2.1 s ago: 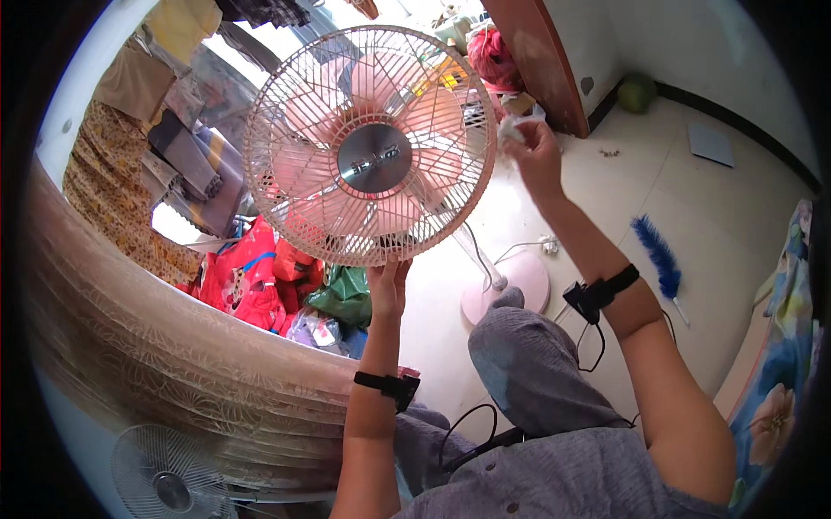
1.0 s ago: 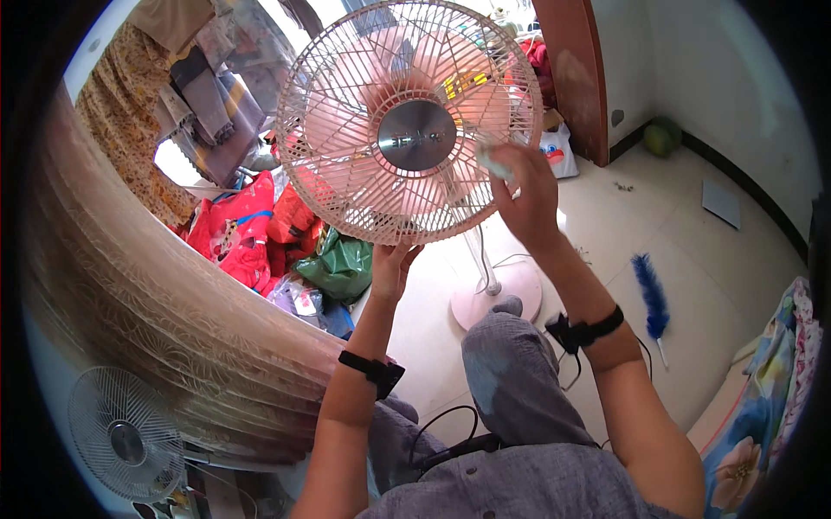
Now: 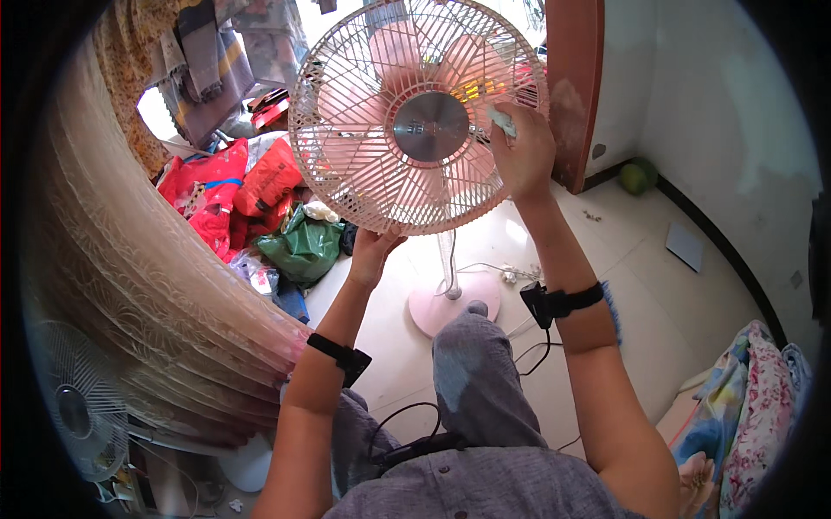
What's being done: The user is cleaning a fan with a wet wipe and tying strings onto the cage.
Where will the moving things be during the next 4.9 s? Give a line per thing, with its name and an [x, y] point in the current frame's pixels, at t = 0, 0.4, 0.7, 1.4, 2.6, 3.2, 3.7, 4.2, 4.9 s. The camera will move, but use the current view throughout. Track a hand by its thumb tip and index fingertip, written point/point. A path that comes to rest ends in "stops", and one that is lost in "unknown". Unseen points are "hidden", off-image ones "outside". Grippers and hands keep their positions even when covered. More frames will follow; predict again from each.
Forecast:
white wet wipe: [501, 122] [550, 118] [493, 116] hidden [544, 336] [503, 117] [505, 114] [505, 126] [507, 130]
right hand: [502, 125]/[503, 106] [544, 122]/[545, 106] [497, 119]/[493, 97] [559, 253]/[557, 239] [545, 340]/[547, 330] [509, 121]/[502, 102] [507, 119]/[502, 102] [498, 125]/[497, 100] [507, 131]/[501, 106]

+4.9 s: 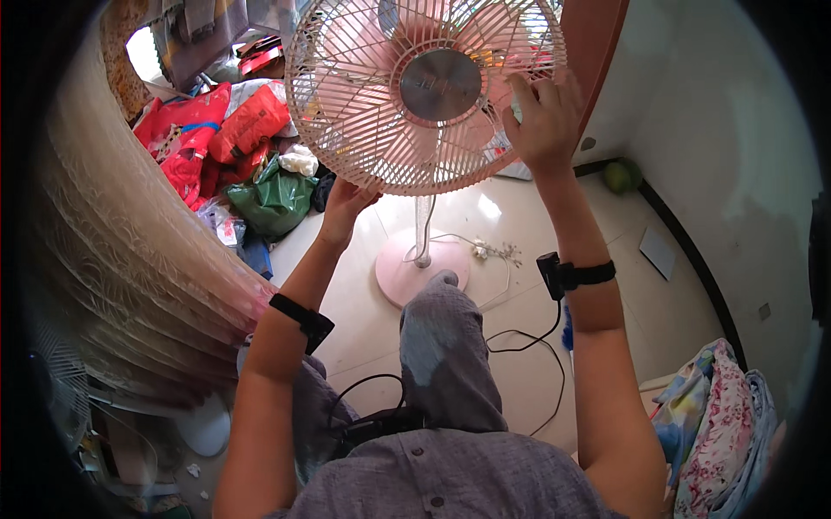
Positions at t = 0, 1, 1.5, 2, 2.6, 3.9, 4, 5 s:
white wet wipe: [515, 104] [531, 114] [522, 114] [449, 54] [461, 52] [493, 76] [493, 89] [413, 130]
left hand: [376, 183]/[370, 168] [373, 184]/[369, 169] [371, 187]/[366, 170] [379, 186]/[374, 169] [389, 185]/[383, 163] [394, 186]/[387, 157] [394, 184]/[386, 155] [390, 184]/[385, 162]
right hand: [515, 105]/[514, 78] [525, 117]/[536, 88] [517, 117]/[525, 86] [459, 62]/[454, 41] [458, 60]/[459, 36] [491, 81]/[497, 64] [492, 94]/[501, 78] [413, 134]/[415, 108]

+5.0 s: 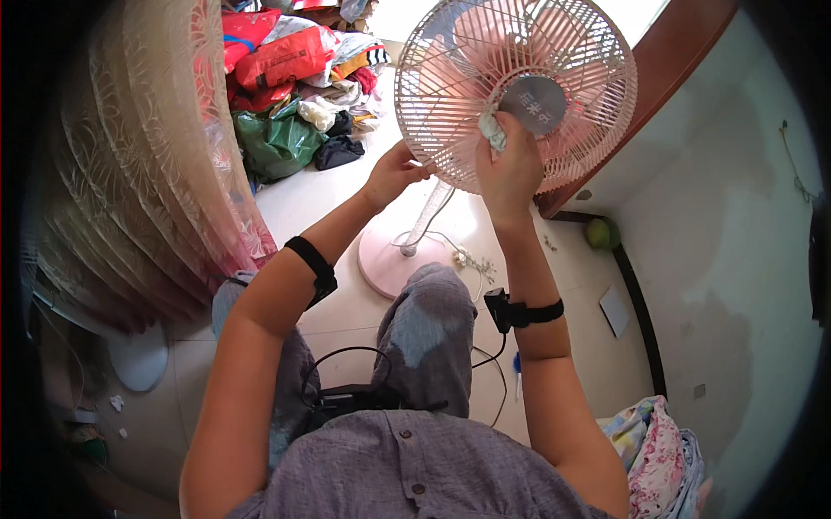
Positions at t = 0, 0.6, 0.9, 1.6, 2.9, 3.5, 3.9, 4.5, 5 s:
white wet wipe: [492, 131] [538, 152] [596, 128] [535, 159] [525, 187] [517, 188] [522, 283] [473, 346] [474, 267]
left hand: [435, 168]/[435, 146] [437, 169]/[436, 148] [433, 168]/[431, 148] [430, 168]/[427, 149] [428, 168]/[424, 146] [416, 162]/[416, 145] [381, 159]/[385, 146] [227, 194]/[229, 194] [184, 315]/[191, 309]
right hand: [488, 134]/[503, 114] [544, 161]/[547, 138] [593, 138]/[604, 120] [542, 166]/[551, 151] [535, 197]/[542, 184] [533, 207]/[540, 194] [544, 285]/[537, 272] [485, 337]/[484, 336] [501, 269]/[502, 271]

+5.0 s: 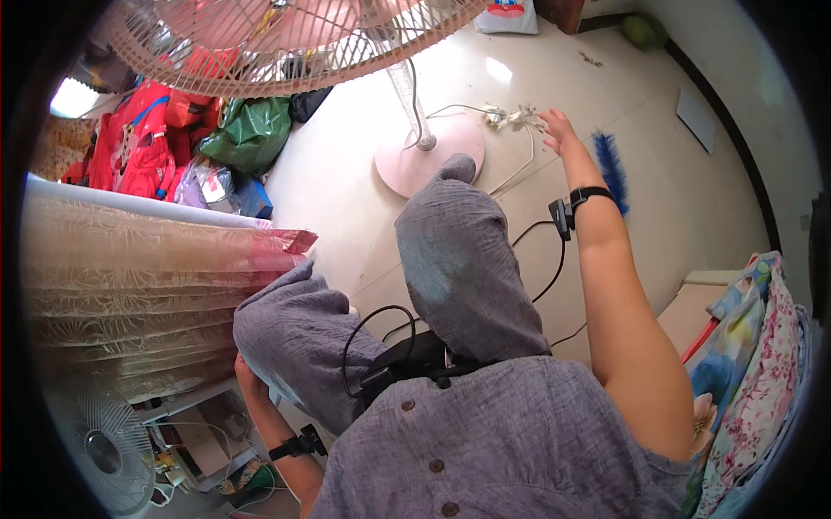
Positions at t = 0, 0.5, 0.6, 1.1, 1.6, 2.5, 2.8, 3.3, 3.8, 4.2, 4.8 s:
cotton swabs: hidden hidden hidden hidden hidden hidden hidden outside [203, 205] [261, 60] [261, 24]
left hand: [248, 346]/[253, 336] [244, 352]/[256, 354] [228, 379]/[243, 377] [202, 487]/[197, 491] outside outside outside outside/[209, 517] [193, 218]/[195, 198] [267, 82]/[260, 70] [222, 71]/[222, 57]
right hand: [539, 113]/[545, 114] [511, 196]/[503, 200] [463, 215]/[460, 218] [399, 284]/[401, 285] [421, 310]/[423, 311] [452, 265]/[453, 265] [457, 258]/[458, 258] [502, 211]/[500, 209] [548, 103]/[541, 98] [264, 85]/[192, 65] [230, 46]/[196, 47]

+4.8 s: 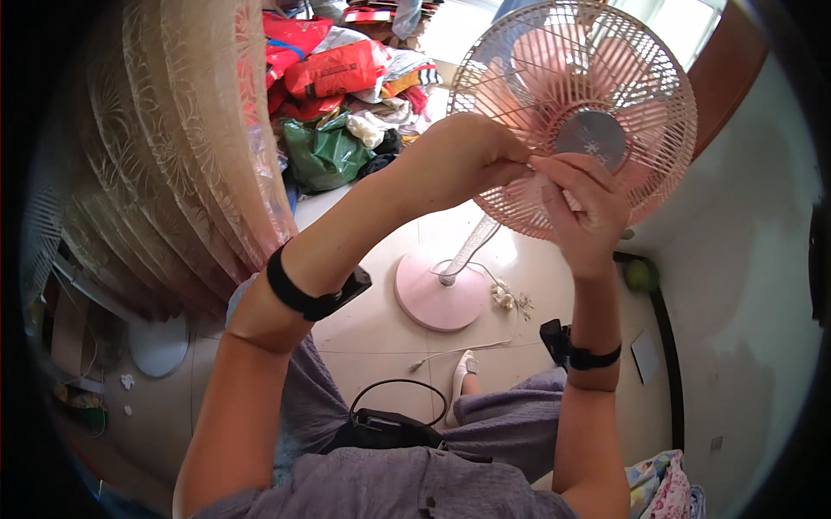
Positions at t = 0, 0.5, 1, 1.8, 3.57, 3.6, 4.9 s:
cotton swabs: [566, 195] [513, 159] [538, 163] [548, 156] [492, 120] [496, 120] [480, 108]
left hand: [519, 176]/[517, 165] [495, 176]/[513, 129] [511, 164]/[521, 164] [520, 150]/[525, 153] [477, 147]/[458, 108] [477, 146]/[458, 108] [465, 150]/[455, 108]
right hand: [541, 177]/[539, 159] [515, 173]/[513, 156] [559, 167]/[556, 154] [541, 161]/[535, 145] [494, 123]/[490, 109] [496, 123]/[492, 110] [489, 127]/[489, 112]

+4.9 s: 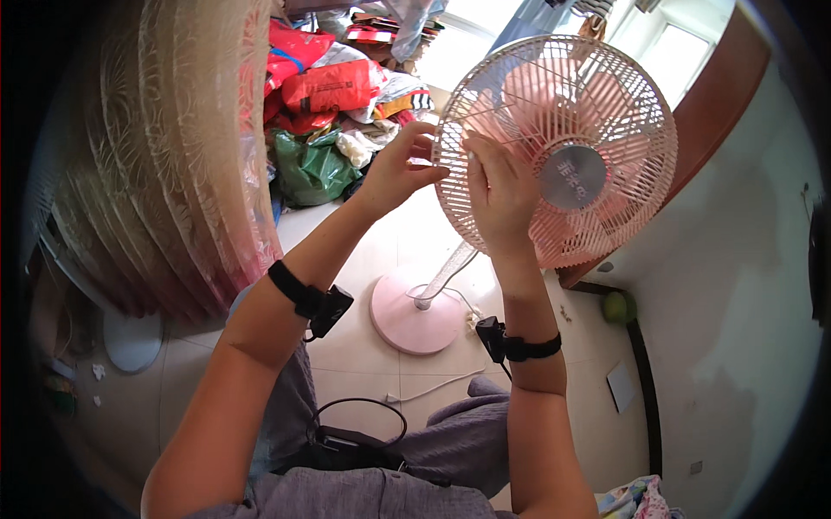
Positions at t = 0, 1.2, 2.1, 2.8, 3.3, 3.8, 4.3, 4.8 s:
cotton swabs: [464, 134] [480, 145] [468, 137] [491, 157] [487, 165] [506, 164] [510, 160] [490, 157]
right hand: [470, 153]/[472, 138] [493, 152]/[494, 151] [479, 147]/[478, 139] [504, 165]/[502, 162] [501, 172]/[500, 169] [520, 170]/[521, 170] [522, 165]/[523, 165] [501, 162]/[502, 167]

